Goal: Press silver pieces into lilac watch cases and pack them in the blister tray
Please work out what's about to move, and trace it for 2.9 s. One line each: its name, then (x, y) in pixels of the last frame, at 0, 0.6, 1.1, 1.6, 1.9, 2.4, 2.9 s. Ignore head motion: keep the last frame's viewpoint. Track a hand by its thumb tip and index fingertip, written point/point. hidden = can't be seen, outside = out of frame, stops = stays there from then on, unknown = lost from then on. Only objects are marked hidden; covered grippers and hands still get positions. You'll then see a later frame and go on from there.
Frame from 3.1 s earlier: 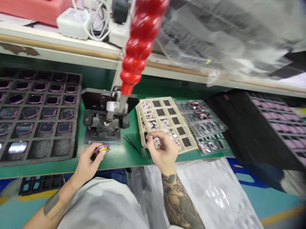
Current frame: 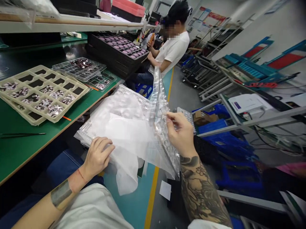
clear plastic blister tray: (163, 121) (162, 130) (152, 135) (166, 117) (175, 125) (226, 120) outside
white protective sheet: (130, 146) (132, 136) (126, 120) (128, 128) (137, 136) (174, 146) (207, 146)
left hand: (109, 149)/(116, 148) (142, 118)/(150, 117) (161, 151)/(141, 118) (166, 186)/(164, 146) (147, 186)/(155, 164) (120, 151)/(123, 141) (125, 159)/(129, 147)
right hand: (167, 119)/(162, 116) (164, 117)/(160, 113) (152, 121)/(154, 117) (148, 144)/(158, 123) (174, 151)/(175, 141) (215, 147)/(219, 136) (285, 156)/(298, 139)

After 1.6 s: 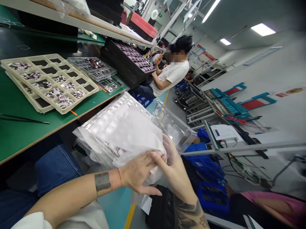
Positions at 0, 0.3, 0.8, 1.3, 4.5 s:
clear plastic blister tray: (172, 130) (175, 138) (218, 142) (278, 146) hidden
white protective sheet: (134, 134) (139, 143) (168, 158) (198, 162) hidden
left hand: (162, 195)/(167, 157) (144, 194)/(154, 173) (118, 155)/(123, 145) (122, 164)/(127, 153) (57, 171)/(55, 157)
right hand: (151, 153)/(161, 134) (171, 163)/(173, 154) (207, 165)/(211, 155) (262, 181)/(273, 168) (155, 155)/(156, 152)

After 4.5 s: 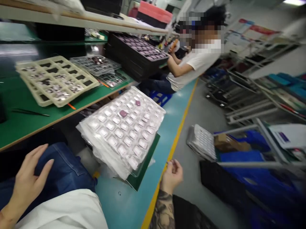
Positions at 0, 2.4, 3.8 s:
lilac watch back cover: (123, 114) (71, 97) outside
left hand: (53, 159)/(49, 145) outside outside
right hand: (166, 157)/(169, 154) (66, 97)/(66, 92) outside

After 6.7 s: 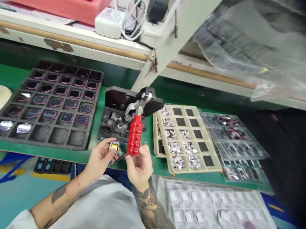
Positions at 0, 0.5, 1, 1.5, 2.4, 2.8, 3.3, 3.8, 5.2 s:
lilac watch case with yellow battery: (114, 148) (110, 146) (112, 149) (111, 148) (118, 151) (120, 152) (120, 151) (133, 163) (145, 173)
black tweezers: (122, 157) (138, 168) (137, 156) (130, 152) (144, 148) (142, 144) stops
left hand: (119, 149)/(117, 143) (116, 149)/(114, 139) (116, 151)/(116, 140) (115, 151)/(115, 139) (110, 150)/(110, 139) (112, 150)/(111, 143) (113, 151)/(113, 147) (130, 161)/(129, 162) (134, 164)/(129, 155)
right hand: (129, 153)/(131, 147) (126, 157)/(124, 150) (126, 152)/(124, 149) (128, 151)/(124, 151) (145, 145)/(141, 139) (171, 124)/(166, 120) (178, 124)/(175, 125) (132, 156)/(131, 156) (208, 206)/(213, 199)

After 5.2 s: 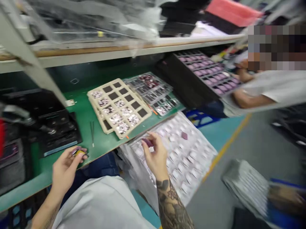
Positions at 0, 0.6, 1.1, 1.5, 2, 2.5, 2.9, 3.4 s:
lilac watch case with yellow battery: (80, 153) (51, 154) (54, 148) (46, 150) (50, 153) (48, 163) (38, 166) (51, 145)
lilac watch back cover: (148, 142) (49, 159) (47, 160) (45, 148) (50, 152) (48, 162) (38, 165) (50, 144)
red-handled press lever: (1, 137) (1, 137) (1, 137) (1, 137) (1, 137) (31, 81) (49, 48) (49, 48)
left hand: (82, 152)/(80, 148) (54, 152)/(55, 145) (57, 153)/(51, 142) (44, 150)/(49, 142) (51, 155)/(53, 146) (53, 165)/(49, 159) (41, 170)/(35, 160) (49, 150)/(50, 140)
right hand: (144, 141)/(145, 134) (61, 155)/(41, 156) (54, 163)/(41, 157) (58, 150)/(44, 145) (55, 145)/(51, 142) unknown

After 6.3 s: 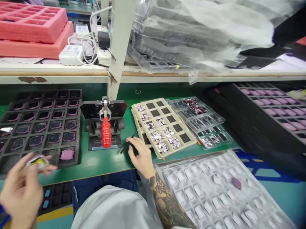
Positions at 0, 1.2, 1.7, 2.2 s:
black tweezers: (128, 144) (127, 157) stops
right hand: (131, 145)/(125, 140) (120, 154)/(117, 152) (123, 156)/(122, 153) (121, 155)/(119, 153)

